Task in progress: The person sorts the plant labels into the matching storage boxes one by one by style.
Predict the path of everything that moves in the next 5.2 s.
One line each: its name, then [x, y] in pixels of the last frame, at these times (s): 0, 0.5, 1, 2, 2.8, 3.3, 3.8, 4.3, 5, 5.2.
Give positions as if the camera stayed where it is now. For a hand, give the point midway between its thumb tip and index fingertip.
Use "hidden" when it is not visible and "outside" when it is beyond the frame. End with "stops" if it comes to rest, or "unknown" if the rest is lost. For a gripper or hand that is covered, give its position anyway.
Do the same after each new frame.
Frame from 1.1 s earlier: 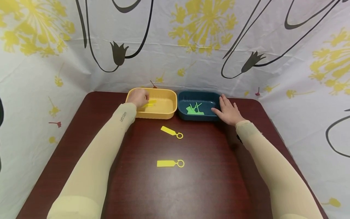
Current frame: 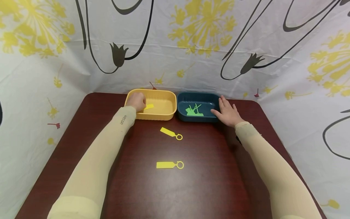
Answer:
left hand: [145, 105] [149, 102] [152, 100] [167, 114] [174, 131] [173, 132] [171, 133] [170, 133] [171, 134] [173, 131]

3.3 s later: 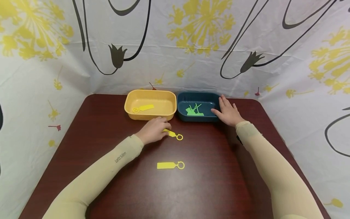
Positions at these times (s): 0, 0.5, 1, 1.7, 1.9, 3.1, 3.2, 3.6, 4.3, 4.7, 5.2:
yellow plant label with ring: [172, 134] [172, 134] [172, 133] [172, 134] [174, 132] [168, 114] [167, 113] [162, 108] [156, 106] [152, 107] [151, 109]
left hand: [173, 132] [171, 133] [170, 133] [171, 134] [173, 132] [166, 115] [165, 114] [161, 109] [155, 107] [152, 107] [149, 109]

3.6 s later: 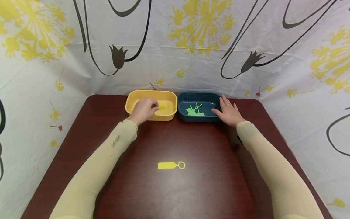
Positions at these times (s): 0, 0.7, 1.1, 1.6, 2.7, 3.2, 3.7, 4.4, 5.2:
yellow plant label with ring: [162, 108] [156, 106] [153, 107] stops
left hand: [162, 109] [156, 107] [152, 107] [150, 109] [152, 105] [153, 105] [156, 103] [165, 110] [175, 140]

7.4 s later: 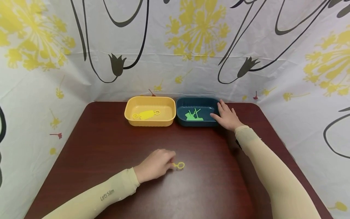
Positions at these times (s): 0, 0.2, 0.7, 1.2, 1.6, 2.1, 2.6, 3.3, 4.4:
yellow plant label with ring: [173, 165] [172, 156] [165, 135] [154, 121] [152, 115] [150, 111] [150, 113] stops
left hand: [177, 166] [175, 156] [167, 135] [159, 119] [154, 111] [152, 107] [152, 110] [150, 117] [148, 105]

